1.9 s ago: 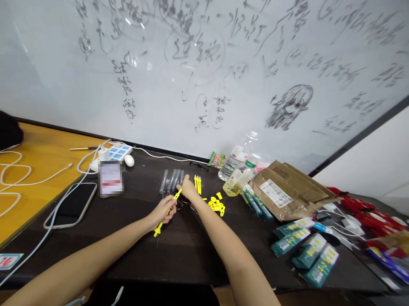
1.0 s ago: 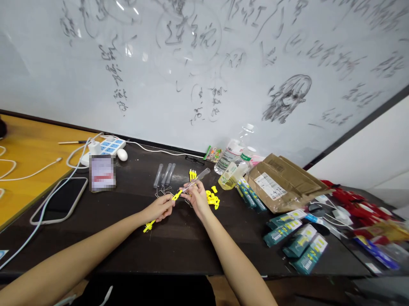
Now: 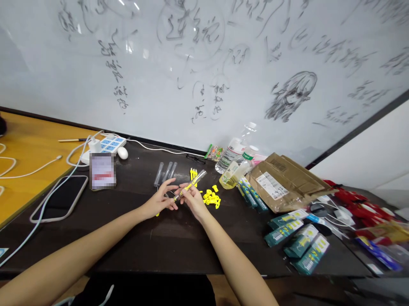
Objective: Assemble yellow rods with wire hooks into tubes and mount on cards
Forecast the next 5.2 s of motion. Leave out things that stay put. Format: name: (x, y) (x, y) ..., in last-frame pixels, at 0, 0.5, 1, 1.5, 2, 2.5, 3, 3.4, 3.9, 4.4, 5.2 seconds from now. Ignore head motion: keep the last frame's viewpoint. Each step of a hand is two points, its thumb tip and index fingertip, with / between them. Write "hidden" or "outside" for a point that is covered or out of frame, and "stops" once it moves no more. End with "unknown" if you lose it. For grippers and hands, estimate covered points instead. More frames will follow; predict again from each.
yellow rod with wire hook: (175, 198) (176, 199) (184, 191) (191, 186) stops
clear plastic tube: (195, 181) (198, 184) (204, 179) (214, 175) (211, 175) (199, 179) (193, 184) (190, 183) (194, 182) stops
left hand: (176, 200)/(175, 180) (175, 197)/(175, 183) (175, 208)/(174, 204) (176, 199)/(175, 204) (175, 197)/(176, 207) (177, 201)/(176, 210) (178, 205)/(178, 213) (177, 198)/(175, 208) (177, 198)/(176, 206) (173, 201)/(176, 202) (174, 198)/(175, 206)
right hand: (183, 190)/(181, 187) (177, 198)/(176, 192) (187, 188)/(188, 184) (194, 184)/(195, 180) (195, 184)/(193, 181) (181, 196)/(179, 192) (178, 200)/(175, 196) (178, 198)/(177, 195) (179, 195)/(178, 194) (176, 197)/(175, 196) (178, 194)/(178, 195)

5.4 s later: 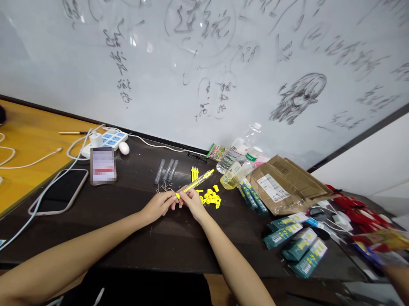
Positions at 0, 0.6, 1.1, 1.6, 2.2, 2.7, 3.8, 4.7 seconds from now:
yellow rod with wire hook: (195, 184) (196, 184) (194, 186) (182, 182) (176, 178) (176, 179) (177, 182) (178, 184)
clear plastic tube: (195, 184) (194, 185) (190, 188) (178, 183) (174, 179) (173, 179) (174, 181) (175, 183)
left hand: (177, 197)/(176, 205) (176, 194)/(174, 202) (177, 193)/(171, 201) (166, 179)/(161, 187) (161, 176)/(156, 183) (159, 176)/(155, 182) (161, 177)/(157, 184) (162, 178)/(157, 185)
right hand: (179, 192)/(178, 193) (178, 191)/(176, 192) (172, 198)/(173, 193) (193, 192)/(189, 190) (194, 199)/(193, 198) (204, 179)/(204, 179) (198, 185)/(198, 183) (219, 186)/(217, 182)

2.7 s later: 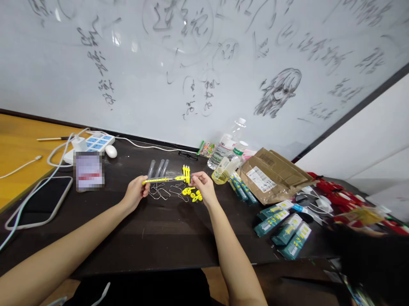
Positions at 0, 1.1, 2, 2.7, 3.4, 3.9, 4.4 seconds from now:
small yellow plastic cap: (207, 184) (207, 184) (207, 183) (198, 175) (190, 179) stops
right hand: (193, 177)/(193, 177) (187, 183)/(188, 182) (210, 183)/(208, 179) (201, 173)/(203, 175) (193, 177)/(198, 179) stops

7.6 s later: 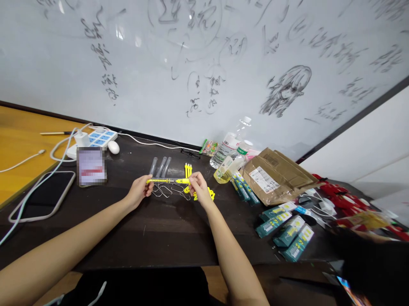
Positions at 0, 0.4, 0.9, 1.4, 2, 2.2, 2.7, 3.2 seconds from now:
left hand: (153, 176)/(149, 184) (154, 175)/(150, 186) (160, 180)/(154, 196) (159, 182)/(154, 198) (163, 188)/(161, 193) (164, 191)/(165, 190) (164, 191)/(161, 188) (160, 185)/(153, 197)

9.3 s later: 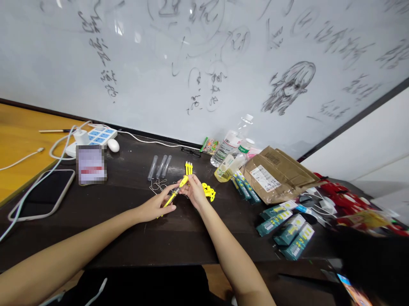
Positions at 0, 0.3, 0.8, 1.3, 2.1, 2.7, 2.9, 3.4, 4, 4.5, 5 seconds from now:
yellow rod with wire hook: (173, 197) (170, 198) (173, 194) (172, 190) (168, 197) (173, 195) (174, 193) (173, 195) (179, 184) (179, 181) (180, 180)
clear plastic tube: (174, 195) (173, 195) (175, 193) (172, 189) (171, 193) (173, 195) (174, 193) (174, 195) (177, 185) (177, 182) (178, 180)
small yellow plastic cap: (185, 178) (187, 178) (189, 178) (190, 177) (185, 178) (187, 177) (188, 176) (188, 177) (196, 170) stops
left hand: (175, 207)/(179, 186) (173, 201)/(177, 186) (172, 198)/(176, 185) (161, 184)/(167, 182) (171, 199)/(174, 187) (163, 220)/(178, 190) (166, 215)/(177, 188) (157, 215)/(175, 190) (164, 200)/(172, 183) (163, 193)/(169, 184) (164, 183)/(169, 177)
right hand: (189, 175)/(187, 179) (191, 174)/(189, 178) (192, 174)/(192, 177) (194, 174)/(194, 177) (183, 181)/(186, 177) (187, 179)/(190, 177) (187, 179)/(190, 176) (187, 179)/(191, 176) (194, 175)/(195, 174) (194, 175)/(200, 173) (203, 171)/(202, 170)

